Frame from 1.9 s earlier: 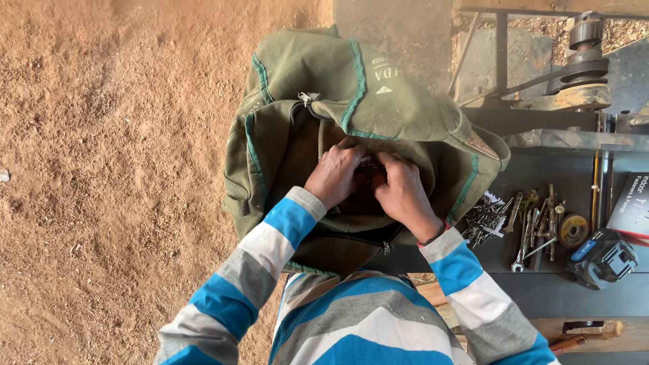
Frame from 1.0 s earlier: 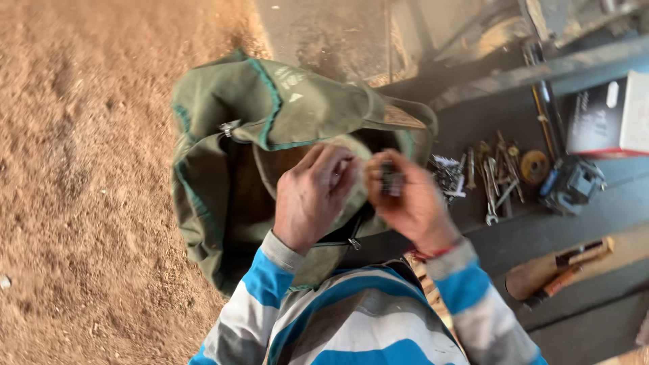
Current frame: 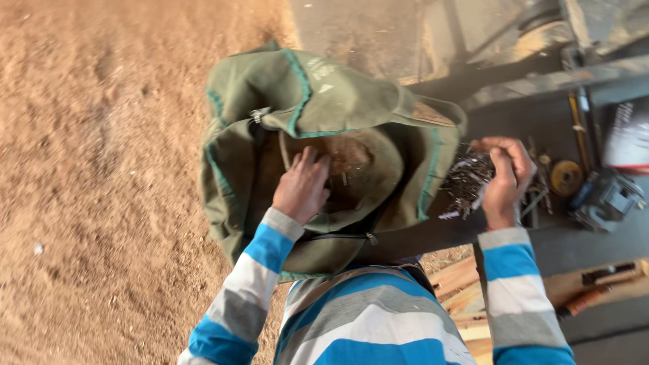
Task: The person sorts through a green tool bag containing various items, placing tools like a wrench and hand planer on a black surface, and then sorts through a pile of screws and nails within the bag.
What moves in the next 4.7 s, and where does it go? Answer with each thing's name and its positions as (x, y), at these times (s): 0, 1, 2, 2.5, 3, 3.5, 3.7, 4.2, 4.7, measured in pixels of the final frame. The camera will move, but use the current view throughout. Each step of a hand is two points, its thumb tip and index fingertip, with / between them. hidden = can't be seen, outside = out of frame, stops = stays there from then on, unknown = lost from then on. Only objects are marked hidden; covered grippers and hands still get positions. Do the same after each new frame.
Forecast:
green canvas tool bag: (322, 157) (319, 156) (333, 155) (291, 153) (298, 151) (301, 155) (300, 157) (293, 158) (293, 158)
small handful of dark nails and screws: hidden hidden hidden hidden hidden hidden hidden (299, 149) (283, 147)
left hand: (327, 195)/(326, 161) (337, 179)/(335, 176) (350, 180)/(359, 163) (317, 159)/(311, 139) (302, 164)/(302, 156) (301, 163)/(305, 153) (306, 161)/(308, 152) (297, 127)/(301, 133) (278, 131)/(286, 116)
right hand: (496, 150)/(486, 144) (354, 174)/(355, 163) (377, 163)/(371, 161) (346, 153)/(338, 149) (335, 175)/(335, 164) (323, 171)/(320, 160) (327, 175)/(327, 168) (332, 164)/(328, 164) (315, 175)/(308, 164)

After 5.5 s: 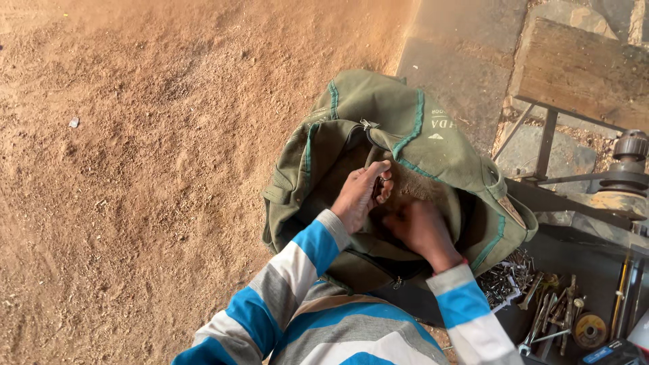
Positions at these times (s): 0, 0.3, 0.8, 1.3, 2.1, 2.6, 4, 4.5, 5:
green canvas tool bag: (390, 182) (390, 182) (390, 182) (390, 182) (390, 182) (390, 182) (384, 164) (372, 166) (375, 169)
small handful of dark nails and screws: (379, 186) (411, 199) (399, 195) (370, 186) (384, 198) (387, 201) (490, 237) (510, 235) hidden
left hand: (386, 164)/(389, 176) (409, 181)/(425, 189) (399, 178)/(415, 179) (362, 170)/(382, 165) (385, 180)/(402, 179) (386, 181)/(403, 181) (396, 177)/(401, 168) (386, 187)/(384, 177) (380, 188)/(381, 175)
right hand: (386, 219)/(392, 210) (410, 208)/(419, 207) (424, 188)/(427, 179) (402, 202)/(404, 195) (410, 201)/(415, 196) (432, 199)/(430, 188) (502, 229)/(485, 227) (498, 231)/(495, 229) (487, 227)/(493, 219)

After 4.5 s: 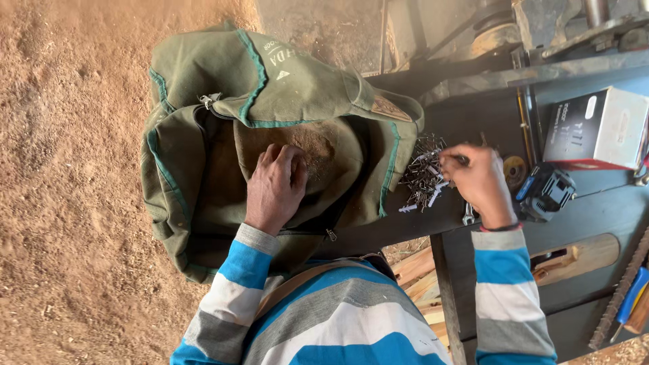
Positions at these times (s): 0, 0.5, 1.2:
green canvas tool bag: (274, 150) (280, 152) (307, 169)
left hand: (303, 164)/(297, 155) (298, 167)/(293, 154) (305, 195)/(268, 152)
right hand: (446, 159)/(443, 158) (429, 163)/(435, 151) (350, 135)/(370, 62)

